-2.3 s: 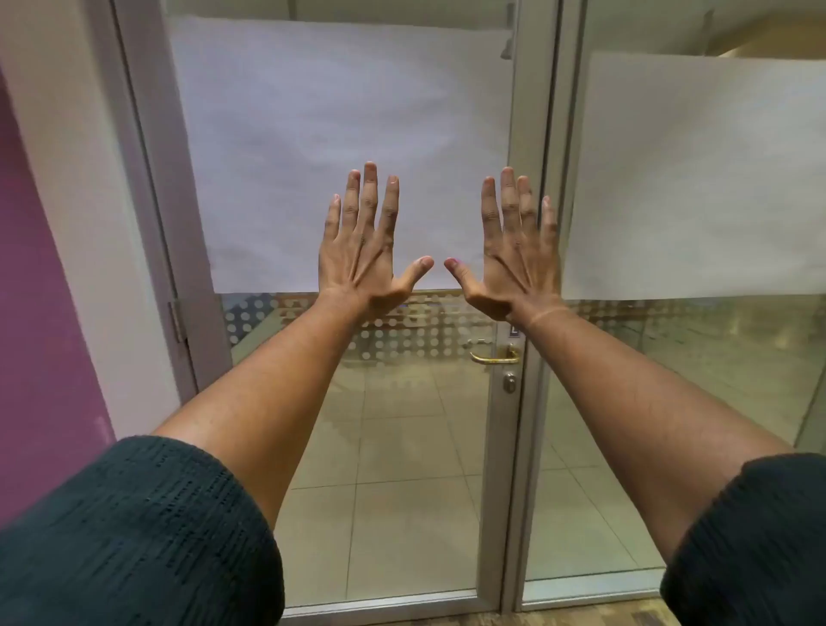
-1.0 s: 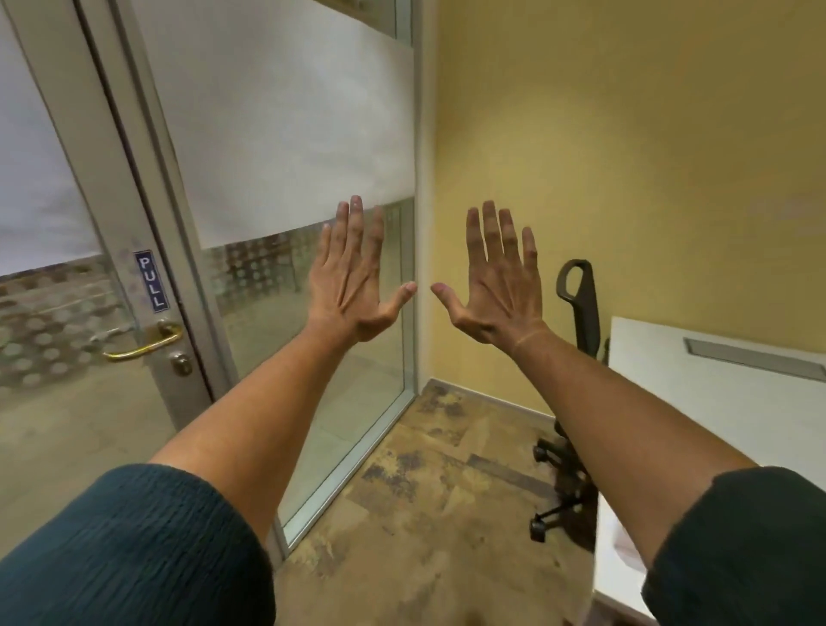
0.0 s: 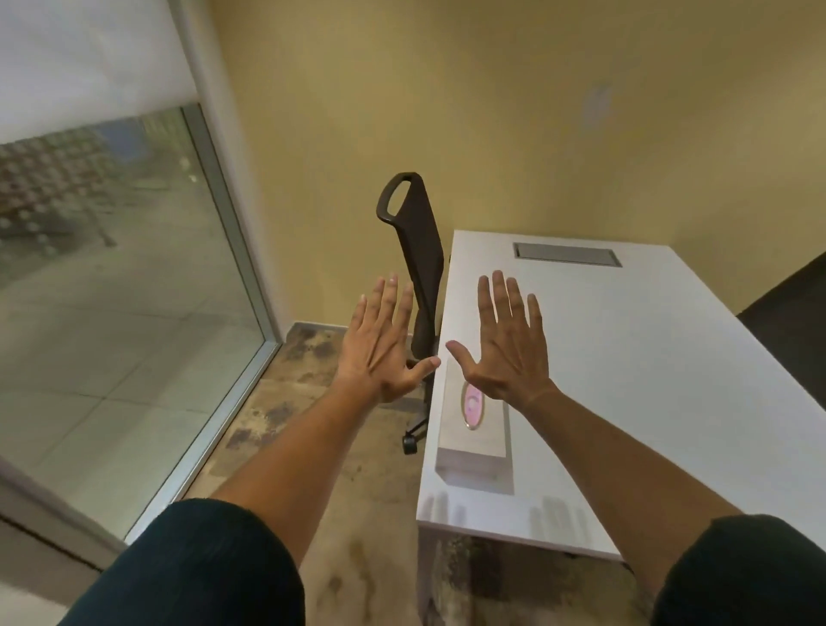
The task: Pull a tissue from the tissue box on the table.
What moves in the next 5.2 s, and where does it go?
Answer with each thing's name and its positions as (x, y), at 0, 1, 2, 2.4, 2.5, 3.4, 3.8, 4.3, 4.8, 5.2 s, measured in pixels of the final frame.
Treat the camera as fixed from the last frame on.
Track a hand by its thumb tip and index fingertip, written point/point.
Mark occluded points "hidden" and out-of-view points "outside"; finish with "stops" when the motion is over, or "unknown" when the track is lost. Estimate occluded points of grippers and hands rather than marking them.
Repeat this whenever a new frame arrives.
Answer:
white tissue: hidden hidden hidden hidden hidden (478, 379) (482, 344) (493, 368) (485, 374) (453, 332)
left hand: (441, 351)/(405, 282) (484, 422)/(464, 370) (492, 418)/(463, 376) (492, 419)/(462, 375) (492, 419)/(462, 375) (493, 420)/(464, 374) (492, 422)/(460, 378) (491, 423)/(458, 377) (478, 411)/(442, 368) (455, 375)/(421, 329)
right hand: (449, 342)/(485, 283) (462, 395)/(472, 374) (465, 409)/(475, 390) (464, 406)/(473, 388) (464, 405)/(472, 387) (485, 362)/(488, 363) (503, 331)/(502, 332) (497, 343)/(487, 354) (482, 359)/(478, 359) (461, 353)/(453, 325)

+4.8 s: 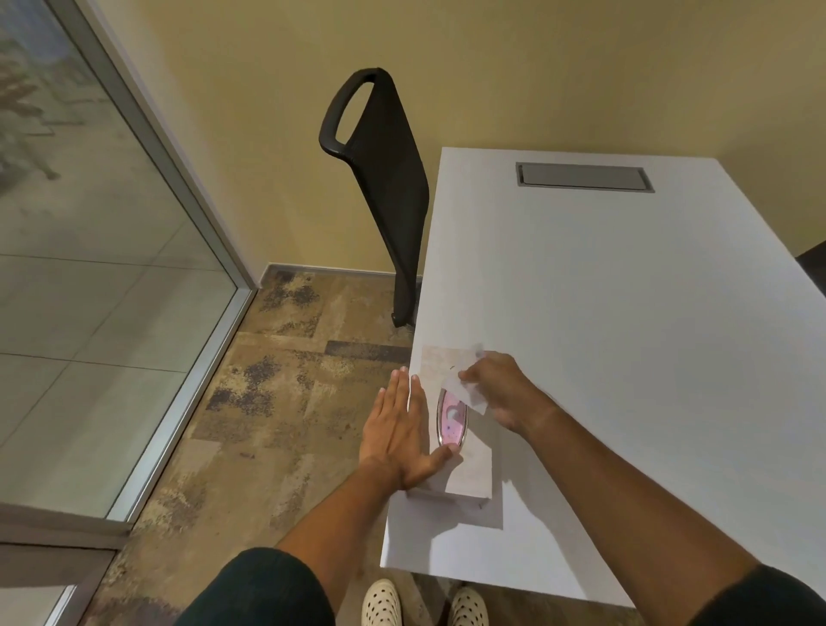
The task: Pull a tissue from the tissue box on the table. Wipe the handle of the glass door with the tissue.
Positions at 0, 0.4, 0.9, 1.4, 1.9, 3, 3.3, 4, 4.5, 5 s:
white tissue: (467, 385) (421, 334) (280, 331) outside outside outside outside outside outside outside
left hand: (457, 437)/(411, 372) (423, 398)/(373, 334) (292, 401)/(204, 336) outside outside outside unknown
right hand: (462, 365)/(458, 361) (432, 362)/(419, 324) (317, 347)/(286, 313) outside outside outside outside outside outside outside

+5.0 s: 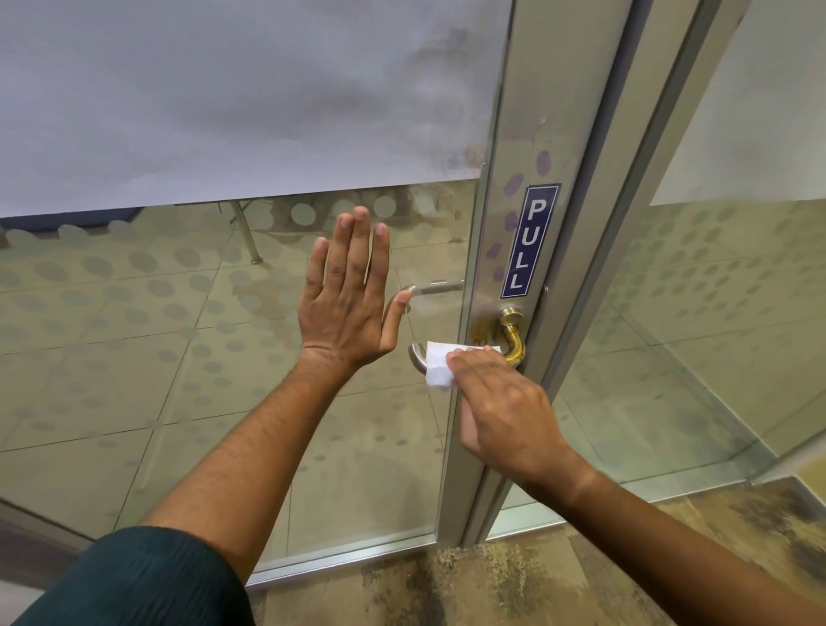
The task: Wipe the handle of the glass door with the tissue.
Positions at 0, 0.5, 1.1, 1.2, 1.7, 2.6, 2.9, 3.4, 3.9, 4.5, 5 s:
white tissue: (445, 361) (429, 366) (488, 359) (490, 357) (509, 340) (441, 381) (426, 369) (496, 384) (507, 315) (497, 316) (506, 313)
left hand: (400, 279)/(365, 212) (402, 276)/(365, 215) (403, 275)/(369, 215) (404, 275)/(369, 215) (400, 274)/(364, 213) (404, 276)/(368, 215) (405, 276)/(368, 215) (409, 276)/(366, 213) (416, 272)/(377, 209) stops
right hand: (467, 398)/(457, 360) (434, 383)/(443, 348) (513, 366)/(495, 342) (517, 372)/(503, 339) (515, 359)/(507, 321) (429, 404)/(441, 357) (411, 392)/(421, 351) (490, 396)/(495, 363) (522, 338)/(517, 309) (504, 342)/(506, 311) (510, 331)/(510, 311)

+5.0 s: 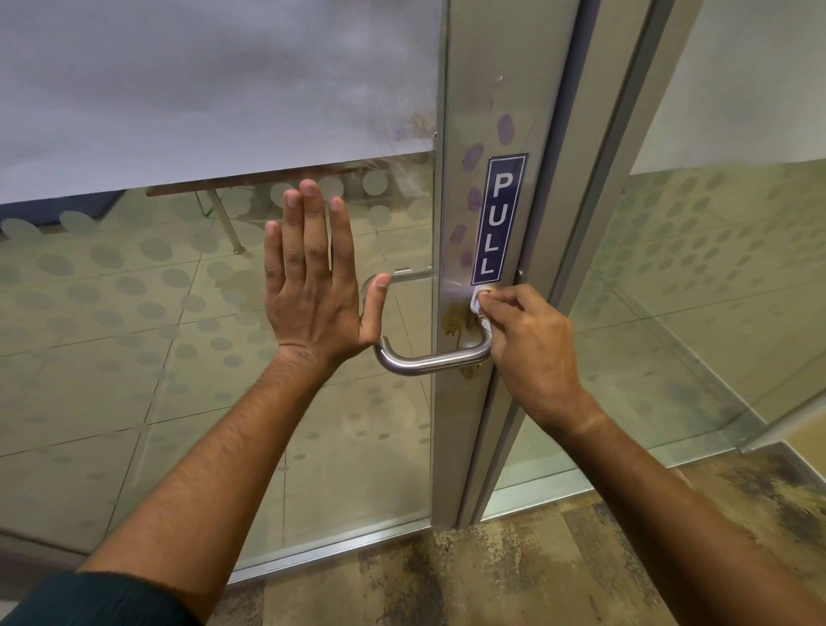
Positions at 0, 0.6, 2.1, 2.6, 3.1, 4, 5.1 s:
white tissue: (479, 301) (485, 300) (499, 307) (501, 308) (504, 308) (458, 337) (452, 318)
right hand: (484, 320)/(483, 299) (487, 311)/(488, 293) (479, 353)/(506, 302) (479, 360)/(506, 303) (470, 350)/(504, 303) (441, 380)/(452, 340) (419, 374)/(446, 316)

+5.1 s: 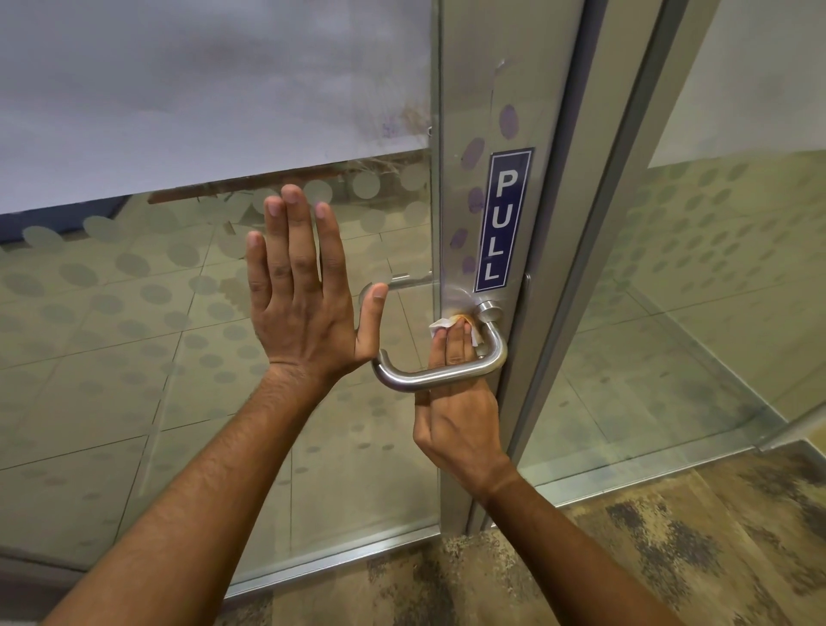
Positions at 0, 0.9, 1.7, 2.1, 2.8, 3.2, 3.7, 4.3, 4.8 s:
white tissue: (456, 327) (462, 347) (498, 345) (503, 318) (462, 334) (474, 345) (519, 365) (490, 340) (454, 360)
right hand: (422, 386)/(449, 324) (425, 404)/(452, 347) (488, 370)/(519, 335) (502, 354)/(503, 315) (471, 341)/(477, 339) (473, 350)/(487, 338) (523, 363)/(526, 346) (484, 365)/(498, 337) (457, 397)/(450, 382)

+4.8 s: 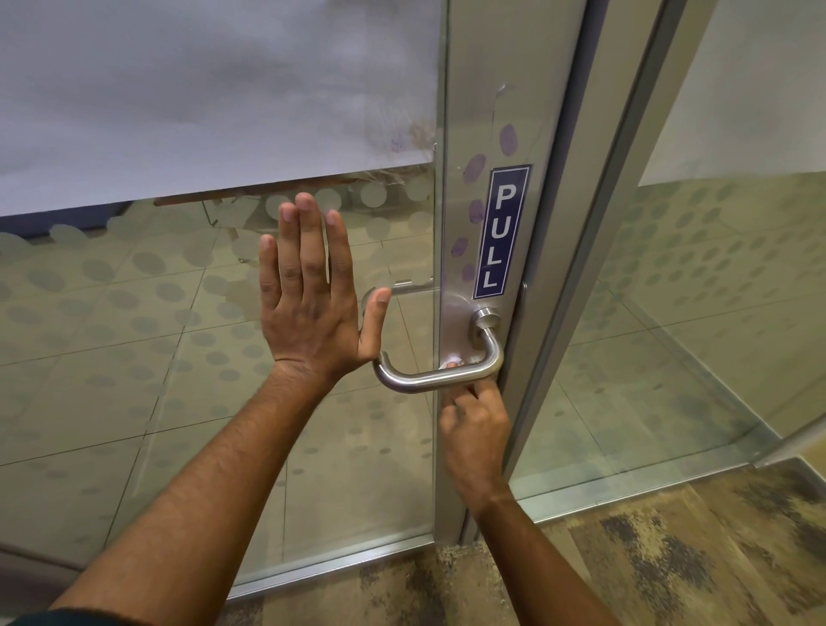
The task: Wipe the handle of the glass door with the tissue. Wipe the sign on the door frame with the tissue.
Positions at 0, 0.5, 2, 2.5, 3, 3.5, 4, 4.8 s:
white tissue: (452, 365) (453, 364) (506, 144) (498, 135) (494, 136) (499, 116) (497, 154) (477, 179)
left hand: (375, 271)/(312, 204) (377, 272)/(314, 203) (386, 228)/(320, 119) (391, 229)/(323, 119) stops
right hand: (454, 401)/(448, 386) (456, 386)/(456, 374) (551, 168)/(529, 124) (454, 214)/(519, 118) (441, 224)/(499, 140) (438, 223)/(497, 132) (450, 239)/(503, 153) (461, 256)/(482, 175)

